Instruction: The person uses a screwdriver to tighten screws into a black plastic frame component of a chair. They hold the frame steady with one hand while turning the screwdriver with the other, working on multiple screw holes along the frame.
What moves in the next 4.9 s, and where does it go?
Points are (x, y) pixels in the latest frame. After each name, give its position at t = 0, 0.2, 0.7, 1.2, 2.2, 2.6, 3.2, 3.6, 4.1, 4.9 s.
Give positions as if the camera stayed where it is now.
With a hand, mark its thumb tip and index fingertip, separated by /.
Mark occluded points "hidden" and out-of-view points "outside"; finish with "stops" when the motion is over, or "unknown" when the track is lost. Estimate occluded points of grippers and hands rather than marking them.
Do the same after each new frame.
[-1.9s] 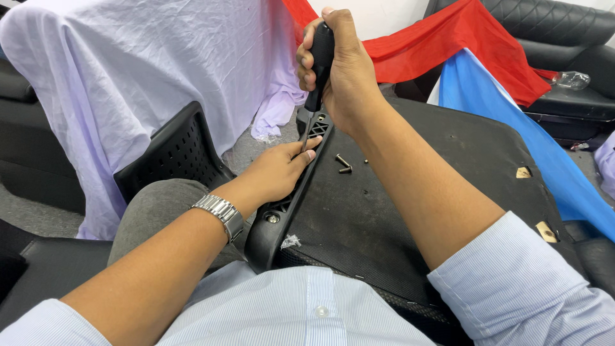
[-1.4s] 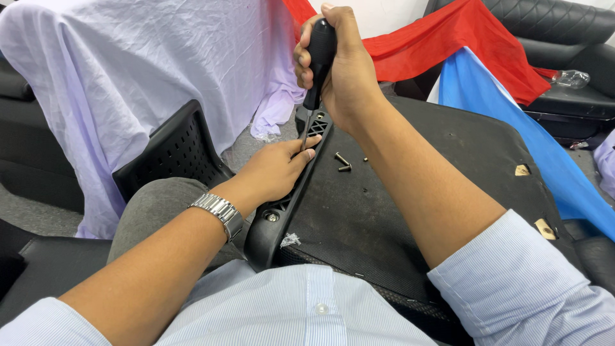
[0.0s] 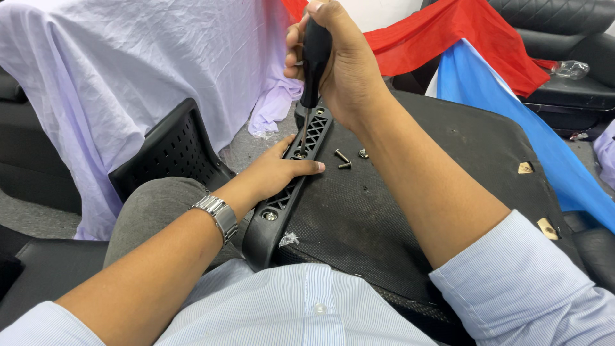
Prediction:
left hand: (321, 169)/(304, 142) (320, 168)/(302, 141) (320, 168)/(301, 140) (320, 169)/(297, 140) (320, 169)/(298, 140) (319, 168)/(298, 140) (320, 167)/(301, 140) (318, 169)/(295, 140) (318, 169)/(295, 141) (317, 170)/(290, 141)
right hand: (320, 7)/(304, 30) (307, 6)/(304, 36) (317, 4)/(289, 30) outside/(298, 25) outside/(294, 26) (311, 5)/(300, 28) (331, 2)/(309, 33) (332, 2)/(311, 33) (333, 3)/(308, 34) outside/(297, 25)

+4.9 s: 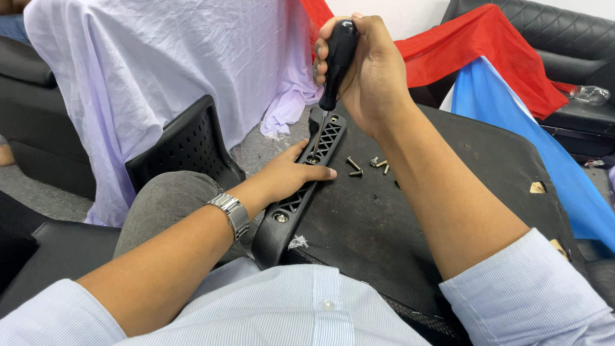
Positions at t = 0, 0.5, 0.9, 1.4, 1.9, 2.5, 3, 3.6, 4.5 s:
black-handled screwdriver: (334, 77) (337, 80) (337, 70) (341, 61) (356, 57) (335, 67) stops
left hand: (332, 176)/(306, 145) (333, 177)/(305, 145) (328, 129)/(297, 102) outside/(349, 29) outside/(374, 29) outside/(340, 49) outside/(355, 36) outside/(348, 30) outside/(354, 29)
right hand: (359, 12)/(325, 35) (359, 17)/(334, 38) (367, 14)/(326, 60) (375, 10)/(327, 51) (340, 114)/(348, 103) (325, 132)/(345, 112) (325, 129)/(343, 111) (325, 140)/(346, 109) (326, 138)/(345, 108)

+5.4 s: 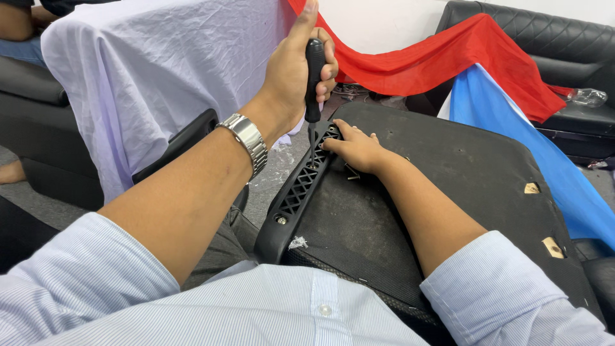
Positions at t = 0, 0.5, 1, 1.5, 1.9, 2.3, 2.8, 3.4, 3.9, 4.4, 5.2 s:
black-handled screwdriver: (313, 89) (292, 93) (300, 89) (301, 89) (306, 85) (318, 89) (316, 86) (320, 86) (321, 86) stops
left hand: (308, 6)/(325, 59) (275, 5)/(282, 52) (294, 3)/(297, 48) (300, 4)/(302, 49) outside/(315, 54) (332, 3)/(325, 51) (322, 8)/(329, 59) (324, 3)/(333, 52) (325, 6)/(333, 47) (333, 7)/(342, 54) (332, 9)/(342, 57)

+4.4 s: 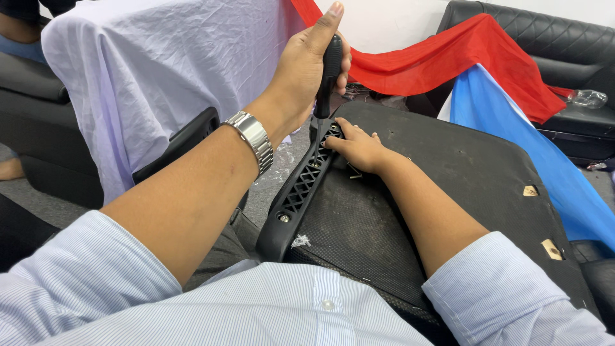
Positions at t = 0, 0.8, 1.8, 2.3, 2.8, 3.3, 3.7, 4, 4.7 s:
black-handled screwdriver: (327, 85) (326, 85) (332, 87) (336, 84) (324, 82) (304, 85) (311, 85) (321, 84) (318, 83)
left hand: (335, 6)/(344, 53) (335, 7)/(344, 56) (352, 14)/(348, 54) outside/(352, 55) (327, 4)/(339, 53) (297, 9)/(307, 47) (298, 5)/(320, 48) (321, 5)/(332, 49) (308, 4)/(319, 54)

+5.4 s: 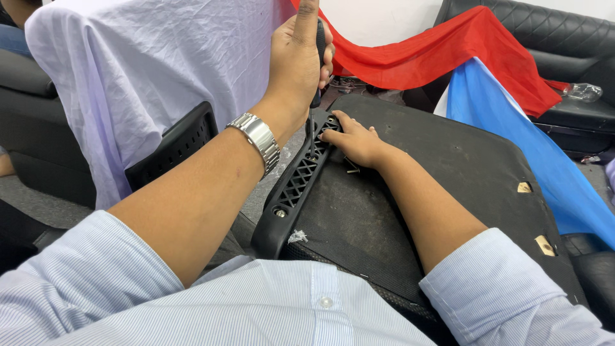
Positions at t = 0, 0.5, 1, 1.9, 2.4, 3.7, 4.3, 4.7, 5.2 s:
black-handled screwdriver: (318, 75) (334, 64) (338, 60) (329, 73) (321, 73) (325, 76) (323, 77) (331, 82) (325, 80)
left hand: outside/(321, 44) outside/(338, 50) (332, 3)/(340, 52) outside/(344, 28) outside/(334, 36) outside/(338, 38) outside/(339, 37) outside/(349, 44) outside/(337, 48)

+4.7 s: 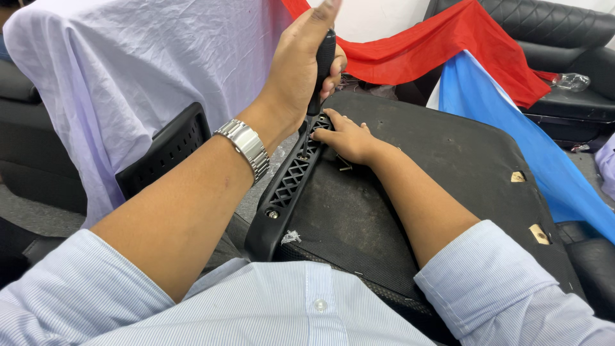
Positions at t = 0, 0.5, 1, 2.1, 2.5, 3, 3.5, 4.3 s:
black-handled screwdriver: (320, 81) (314, 80) (319, 80) (306, 75) (302, 76) (319, 77) (310, 75) (311, 75)
left hand: outside/(337, 42) outside/(325, 46) (333, 2)/(338, 53) outside/(318, 48) outside/(304, 44) outside/(334, 51) outside/(325, 32) outside/(317, 43)

